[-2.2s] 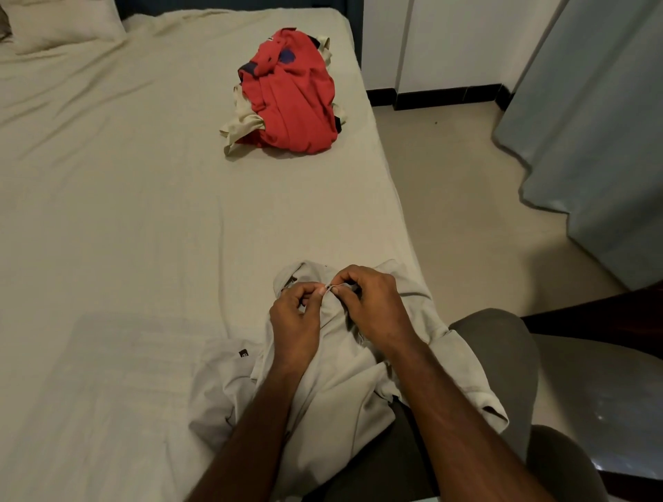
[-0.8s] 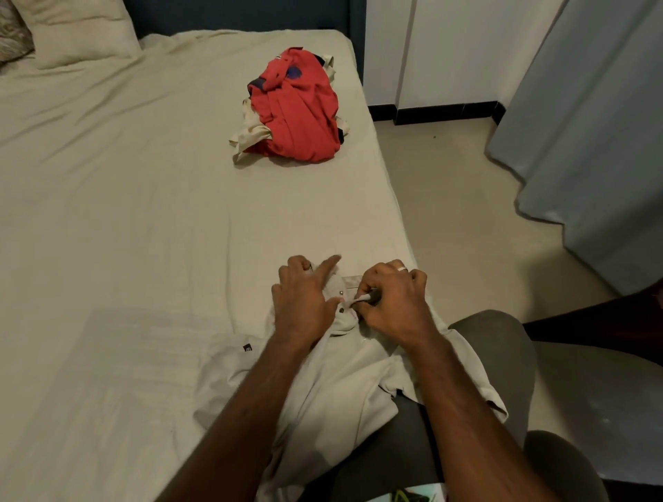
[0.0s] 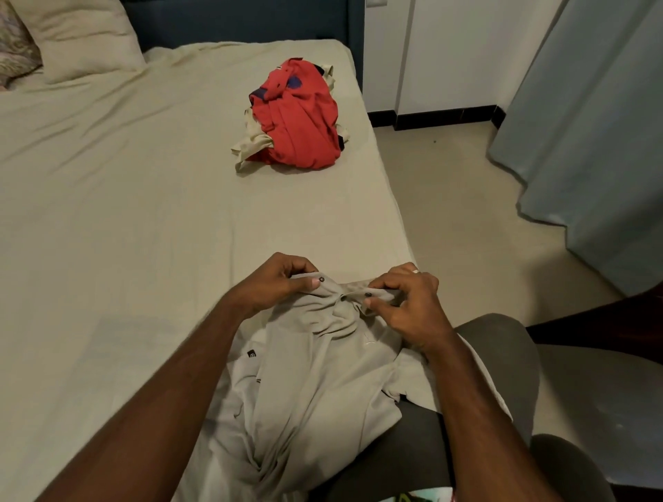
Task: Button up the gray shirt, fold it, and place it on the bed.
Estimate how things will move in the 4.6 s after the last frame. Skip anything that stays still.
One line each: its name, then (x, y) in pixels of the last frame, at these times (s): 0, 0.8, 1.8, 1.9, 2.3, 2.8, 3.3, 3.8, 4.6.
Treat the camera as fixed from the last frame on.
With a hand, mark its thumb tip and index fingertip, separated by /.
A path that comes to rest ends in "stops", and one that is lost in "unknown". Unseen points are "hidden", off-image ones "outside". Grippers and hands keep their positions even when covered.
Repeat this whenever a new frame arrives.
left hand: (317, 282)/(318, 285) (298, 271)/(294, 277) (327, 272)/(325, 279) (335, 275)/(336, 283) (322, 280)/(315, 285) (334, 290)/(342, 294) (341, 282)/(342, 291) (340, 277)/(345, 288) (314, 275)/(316, 281)
right hand: (363, 300)/(366, 295) (355, 303)/(368, 293) (360, 293)/(354, 283) (356, 293)/(352, 286) (370, 278)/(368, 275) (363, 292)/(351, 285) (361, 294)/(345, 282) (356, 290)/(349, 282) (365, 280)/(360, 272)

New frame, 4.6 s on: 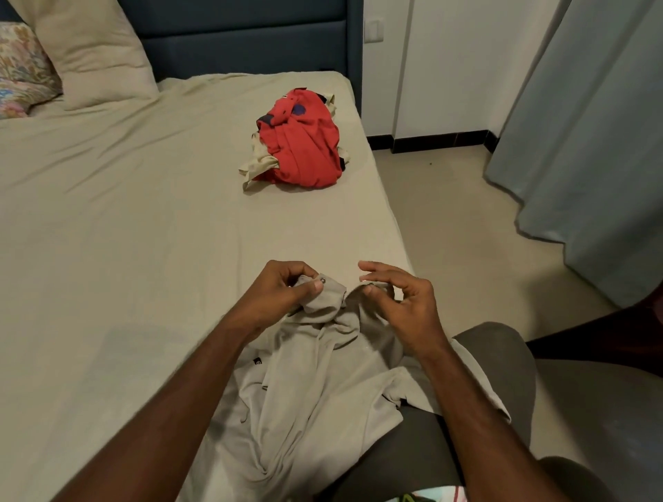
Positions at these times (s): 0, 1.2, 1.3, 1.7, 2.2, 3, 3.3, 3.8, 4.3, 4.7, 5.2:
gray polo shirt: (323, 388) (328, 392) (328, 389) (328, 389) (329, 390) (305, 377) (308, 378) (327, 279) (325, 266) (342, 261) (341, 197)
left hand: (318, 284)/(320, 290) (341, 281)/(337, 302) (339, 279)/(337, 300) (340, 281)/(344, 296) (346, 286)/(348, 300) (389, 334)/(362, 328) (385, 315)/(380, 308) (350, 68)/(363, 113) (312, 179)/(328, 138) (233, 8)/(251, 27) (236, 53)/outside
right hand: (367, 289)/(363, 281) (349, 290)/(354, 291) (350, 288)/(355, 291) (352, 290)/(355, 291) (357, 291)/(358, 291) (382, 302)/(379, 301) (363, 293)/(361, 308) (380, 191)/(379, 196) (431, 87)/(430, 125) (430, 163)/(414, 159) outside

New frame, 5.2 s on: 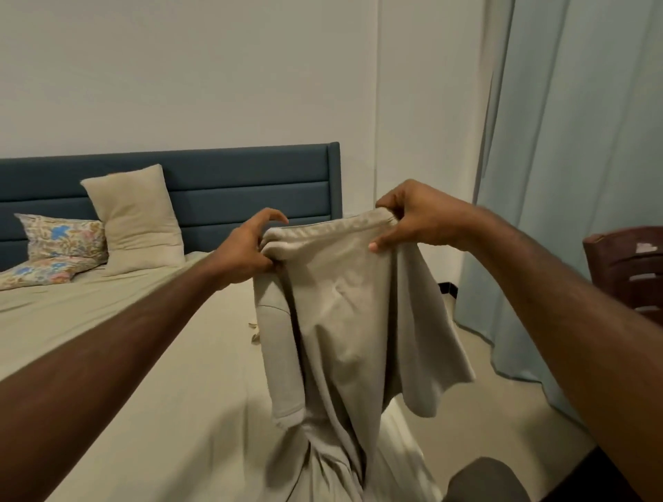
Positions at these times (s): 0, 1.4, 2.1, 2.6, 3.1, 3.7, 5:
gray polo shirt: (342, 347) (261, 327) (263, 401) (270, 412) (272, 433) (272, 441) (274, 472)
left hand: (283, 270)/(286, 230) (111, 162)/(116, 190) (180, 298)/(169, 316) (206, 340)/(198, 354) (224, 352)/(211, 363) (167, 376)/(158, 391) (199, 494)/(184, 500)
right hand: (369, 246)/(383, 240) (369, 147)/(368, 186) (344, 285)/(356, 300) (332, 326)/(336, 329) (325, 342)/(346, 348) (360, 346)/(371, 347) (345, 493)/(370, 479)

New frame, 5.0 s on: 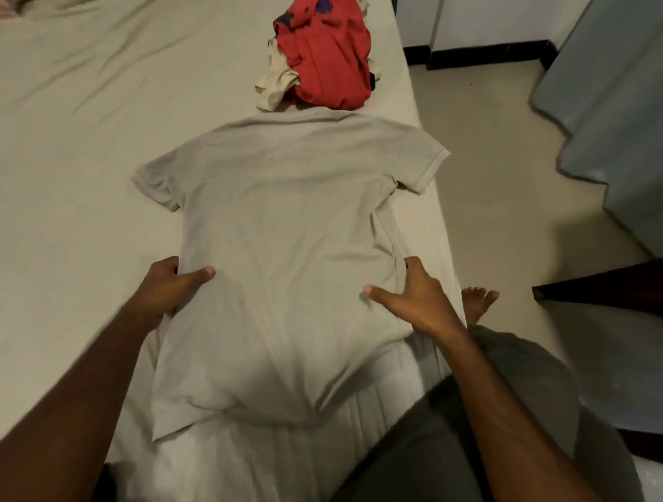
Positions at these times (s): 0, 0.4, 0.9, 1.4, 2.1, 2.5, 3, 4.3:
gray polo shirt: (290, 259) (287, 273) (283, 287) (285, 285) (278, 281) (281, 249) (286, 226) (327, 258)
left hand: (217, 269)/(206, 271) (198, 371)/(198, 359) (180, 411)/(152, 416) (191, 321)/(165, 338) (178, 270)/(167, 283) (166, 262)/(174, 268) (190, 263)/(177, 277) (272, 304)/(259, 292)
right hand: (365, 286)/(393, 273) (373, 349)/(374, 301) (410, 374)/(419, 350) (413, 293)/(419, 297) (321, 218)/(318, 206) (184, 194)/(172, 198) (167, 192)/(159, 191) (265, 270)/(266, 267)

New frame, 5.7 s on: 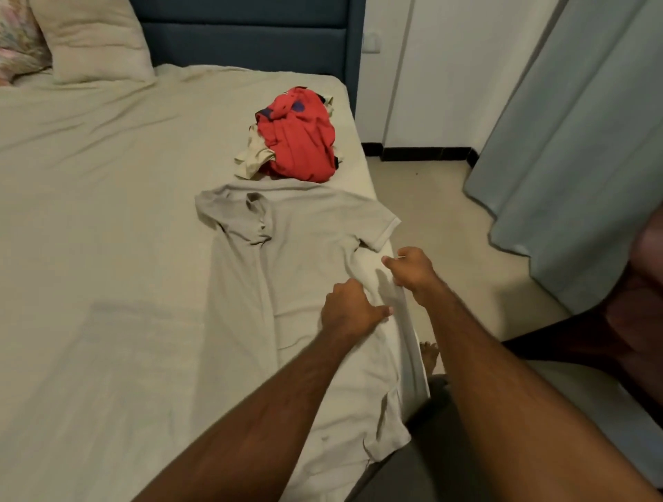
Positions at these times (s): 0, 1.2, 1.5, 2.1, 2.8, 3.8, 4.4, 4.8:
gray polo shirt: (300, 311) (287, 296) (271, 299) (273, 321) (263, 330) (259, 337) (258, 297) (262, 289)
left hand: (395, 310)/(362, 302) (288, 308)/(287, 314) (276, 319)/(272, 323) (267, 307)/(274, 320) (264, 455)/(243, 425) (175, 490)/(201, 467) (205, 357)/(206, 373) (204, 335)/(200, 366)
right hand: (379, 257)/(394, 256) (290, 191)/(285, 179) (257, 229)/(252, 220) (302, 402)/(299, 386) (328, 436)/(303, 437) (336, 437)/(296, 409) (318, 347)/(337, 361) (310, 324)/(326, 335)

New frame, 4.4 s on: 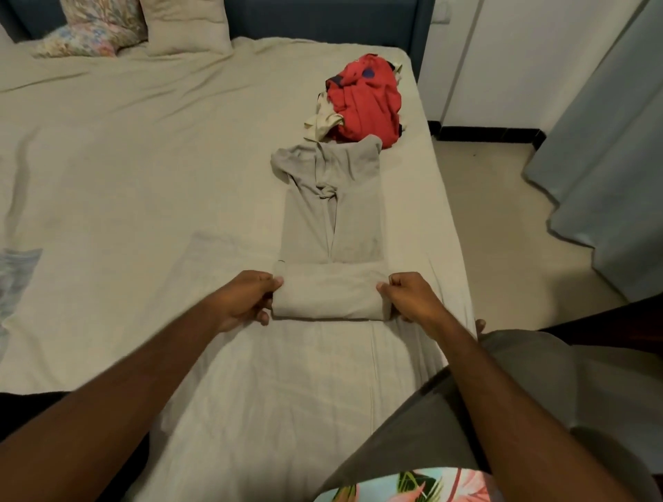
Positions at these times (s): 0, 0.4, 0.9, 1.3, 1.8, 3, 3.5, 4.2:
gray polo shirt: (331, 233) (333, 231) (334, 228) (333, 227) (332, 230) (331, 253) (332, 266) (327, 282)
left hand: (285, 279)/(284, 293) (282, 264)/(278, 288) (281, 252)/(278, 264) (294, 266)/(297, 253) (292, 325)/(288, 275) (284, 262)/(287, 283) (279, 285)/(280, 305) (287, 290)/(289, 302)
right hand: (379, 284)/(397, 295) (373, 264)/(384, 279) (378, 259)/(385, 268) (370, 261)/(368, 253) (370, 323)/(379, 268) (382, 259)/(376, 277) (378, 282)/(386, 308) (372, 288)/(372, 300)

